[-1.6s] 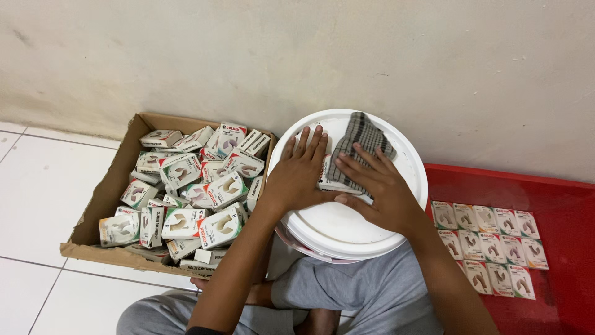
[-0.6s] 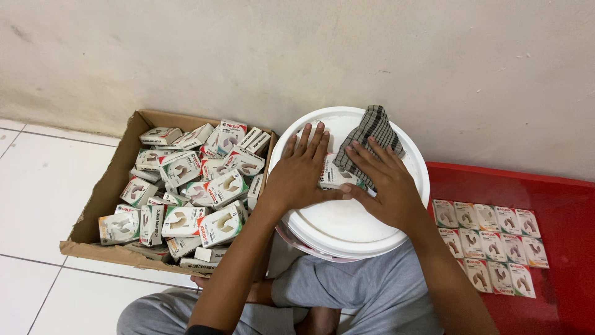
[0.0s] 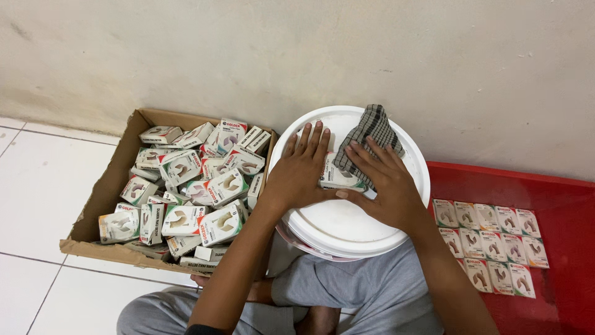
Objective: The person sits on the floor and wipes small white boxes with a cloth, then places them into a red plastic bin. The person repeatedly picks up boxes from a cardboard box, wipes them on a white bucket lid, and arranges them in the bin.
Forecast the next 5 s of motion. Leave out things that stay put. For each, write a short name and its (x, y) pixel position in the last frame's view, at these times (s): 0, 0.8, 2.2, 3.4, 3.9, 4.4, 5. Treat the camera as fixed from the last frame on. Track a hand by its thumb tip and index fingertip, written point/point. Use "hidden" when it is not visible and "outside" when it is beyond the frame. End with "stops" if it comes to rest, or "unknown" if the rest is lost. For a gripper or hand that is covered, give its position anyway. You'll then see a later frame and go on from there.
gray checkered cloth: (369, 143) (354, 153) (356, 164) (366, 154) (361, 158) (354, 162) (360, 156)
left hand: (343, 198)/(329, 132) (350, 202)/(328, 133) (346, 210)/(330, 144) (349, 212)/(332, 146) (347, 211)/(331, 143) stops
right hand: (339, 193)/(345, 151) (333, 225)/(332, 170) (340, 211)/(332, 187) (340, 193)/(338, 161) (337, 212)/(335, 168) (336, 215)/(332, 182) (338, 206)/(333, 166)

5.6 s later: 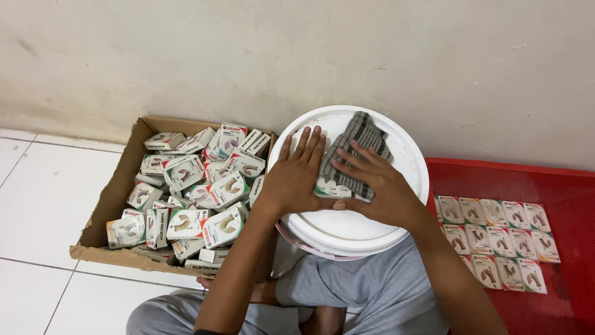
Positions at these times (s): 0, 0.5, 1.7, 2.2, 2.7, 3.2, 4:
gray checkered cloth: (356, 154) (346, 159) (351, 155) (346, 157) (390, 150) (397, 144) (397, 144)
small white Golden box: (335, 180) hidden (334, 179) (331, 180) (329, 177) (328, 177) (337, 164)
left hand: (342, 207)/(324, 139) (342, 209)/(324, 138) (344, 209)/(324, 139) (344, 210)/(325, 140) (333, 211)/(317, 136) (321, 216)/(317, 137) (317, 181)/(331, 134)
right hand: (333, 207)/(331, 165) (336, 216)/(328, 186) (330, 214)/(324, 170) (339, 196)/(327, 181) (382, 200)/(383, 166) (338, 214)/(347, 143) (353, 179)/(360, 127)

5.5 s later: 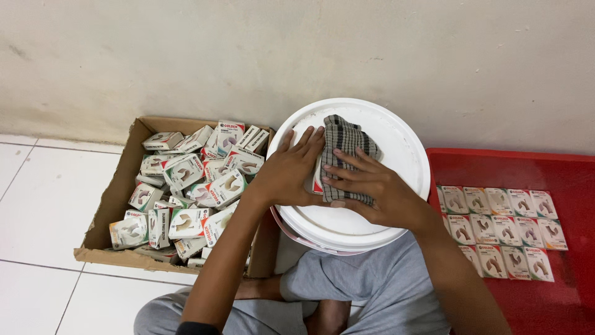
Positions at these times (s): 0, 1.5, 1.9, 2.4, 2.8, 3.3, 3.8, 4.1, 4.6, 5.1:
gray checkered cloth: (348, 156) (348, 148) (358, 142) (353, 147) (339, 156) (350, 150) (353, 147) (351, 147) (341, 154) (341, 156)
right hand: (333, 204)/(323, 185) (325, 227)/(321, 165) (327, 204)/(332, 150) (326, 216)/(327, 157) (331, 226)/(318, 186) (328, 234)/(320, 172) (328, 225)/(323, 166) (327, 219)/(326, 164) (328, 229)/(319, 178) (330, 234)/(317, 184)

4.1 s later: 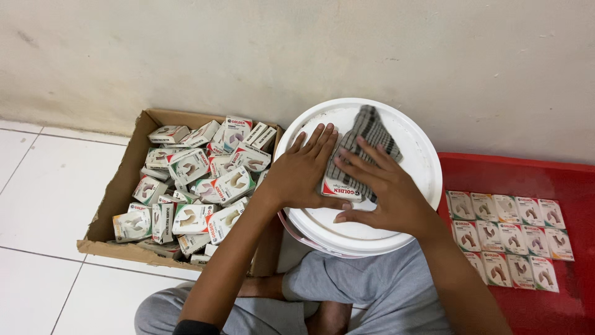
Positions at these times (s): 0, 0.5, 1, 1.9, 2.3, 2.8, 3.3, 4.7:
gray checkered cloth: (364, 150) (354, 157) (354, 159) (372, 146) (356, 155) (355, 158) (357, 154) (363, 151)
right hand: (335, 223)/(336, 166) (336, 232)/(329, 180) (338, 238)/(327, 186) (334, 210)/(341, 153) (334, 226)/(331, 176) (336, 236)/(330, 183) (337, 234)/(330, 175) (334, 220)/(335, 164)

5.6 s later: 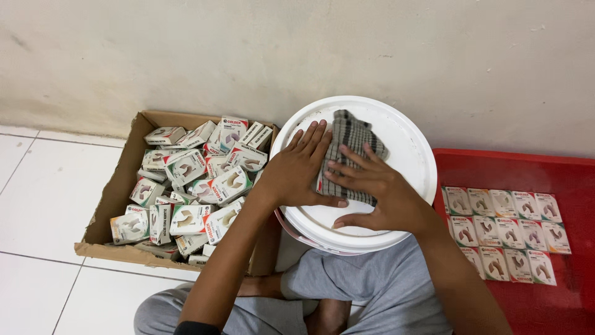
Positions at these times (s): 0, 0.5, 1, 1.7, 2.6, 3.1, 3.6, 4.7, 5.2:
gray checkered cloth: (351, 154) (362, 147) (368, 143) (360, 148) (362, 146) (352, 154) (352, 157) (351, 157) (362, 147)
right hand: (331, 229)/(325, 177) (333, 222)/(331, 161) (333, 211)/(338, 150) (334, 218)/(330, 164) (334, 215)/(335, 158) (333, 226)/(327, 176) (336, 232)/(328, 184) (334, 233)/(326, 182) (335, 217)/(331, 162)

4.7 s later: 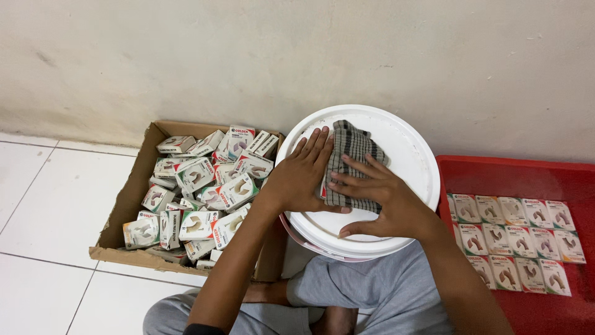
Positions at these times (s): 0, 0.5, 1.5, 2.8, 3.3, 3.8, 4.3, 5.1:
gray checkered cloth: (354, 163) (365, 153) (386, 150) (392, 157) (392, 157) (392, 157) hidden hidden
small white Golden box: (337, 181) (341, 180) (326, 180) (573, 176) outside outside outside outside
left hand: (343, 216)/(334, 139) (347, 216)/(335, 139) (327, 217)/(305, 140) (561, 220)/(541, 123) outside outside/(594, 244) outside/(588, 261) (585, 302)/(577, 259)
right hand: (337, 237)/(328, 187) (337, 222)/(334, 167) (351, 205)/(355, 160) (563, 219)/outside outside outside outside outside

